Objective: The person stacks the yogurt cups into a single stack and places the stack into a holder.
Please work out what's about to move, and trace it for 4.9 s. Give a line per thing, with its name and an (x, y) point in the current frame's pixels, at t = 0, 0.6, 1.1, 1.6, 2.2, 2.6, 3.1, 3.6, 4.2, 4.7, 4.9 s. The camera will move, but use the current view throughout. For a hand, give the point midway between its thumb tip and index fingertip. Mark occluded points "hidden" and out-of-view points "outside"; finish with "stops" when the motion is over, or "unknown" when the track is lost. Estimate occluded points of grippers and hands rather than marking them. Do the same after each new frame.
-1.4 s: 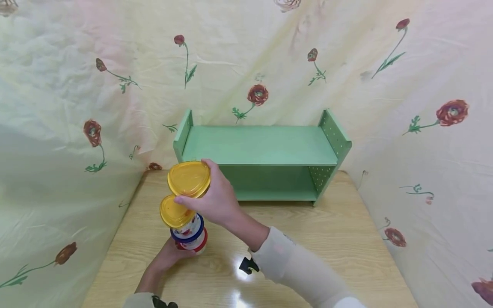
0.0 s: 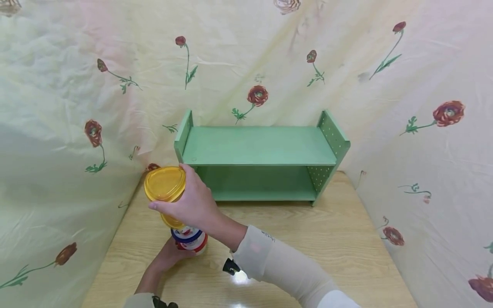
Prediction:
right hand: (173, 182) (173, 180) (175, 180) (195, 174) (256, 166) (281, 162) (323, 163) (346, 162) (341, 156) stops

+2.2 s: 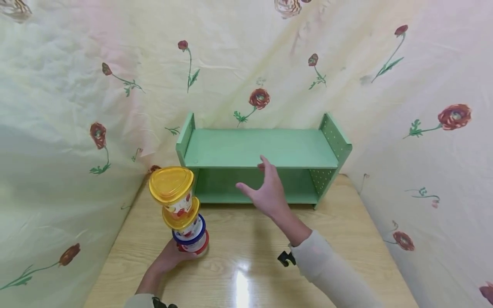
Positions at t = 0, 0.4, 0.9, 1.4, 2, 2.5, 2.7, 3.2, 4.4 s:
peach yogurt cup with yellow lid: (174, 192) (174, 192) (174, 192) (174, 192) (174, 192) (174, 192) (174, 192) (183, 190) (208, 186)
stack of three yogurt cups with red, blue and yellow lids: (188, 230) (187, 231) (188, 230) (188, 230) (189, 229) (191, 229) (192, 229) (196, 228) (214, 225)
left hand: (202, 239) (202, 239) (202, 239) (202, 238) (203, 239) (205, 241) (206, 240) (209, 240) (226, 239)
right hand: (257, 168) (282, 165) (324, 166) (348, 165) (343, 159) stops

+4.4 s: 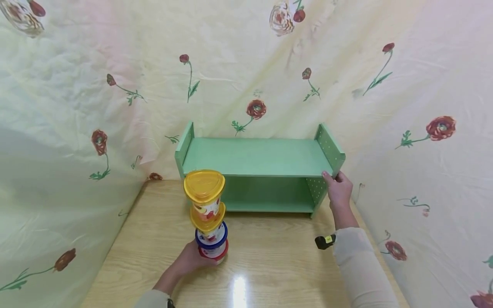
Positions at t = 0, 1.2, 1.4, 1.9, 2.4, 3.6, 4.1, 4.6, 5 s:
peach yogurt cup with yellow lid: (205, 193) (240, 182) (242, 178) (255, 168) (255, 153) (264, 122) (266, 104) (266, 77) (269, 59)
stack of three yogurt cups with red, blue and yellow lids: (210, 234) (237, 225) (239, 222) (245, 213) (246, 204) (251, 184) (255, 171) (257, 153) (258, 141)
left hand: (222, 248) (246, 239) (249, 236) (253, 229) (254, 220) (259, 204) (262, 192) (266, 178) (266, 166)

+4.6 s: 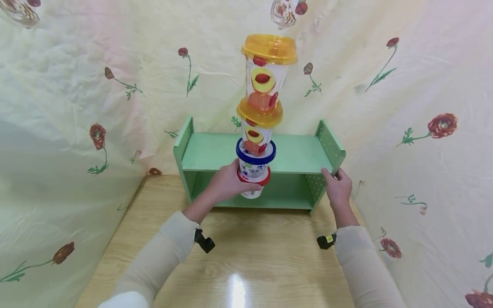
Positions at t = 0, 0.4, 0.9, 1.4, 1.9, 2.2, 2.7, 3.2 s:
peach yogurt cup with yellow lid: (267, 72) (270, 53) (270, 53) (264, 50) (266, 46) stops
stack of three yogurt cups with red, blue and yellow lids: (256, 149) (257, 137) (257, 130) (259, 125) (260, 119) (260, 117) stops
left hand: (265, 174) (265, 163) (264, 156) (269, 150) (270, 141) (270, 138) (269, 138) (265, 135)

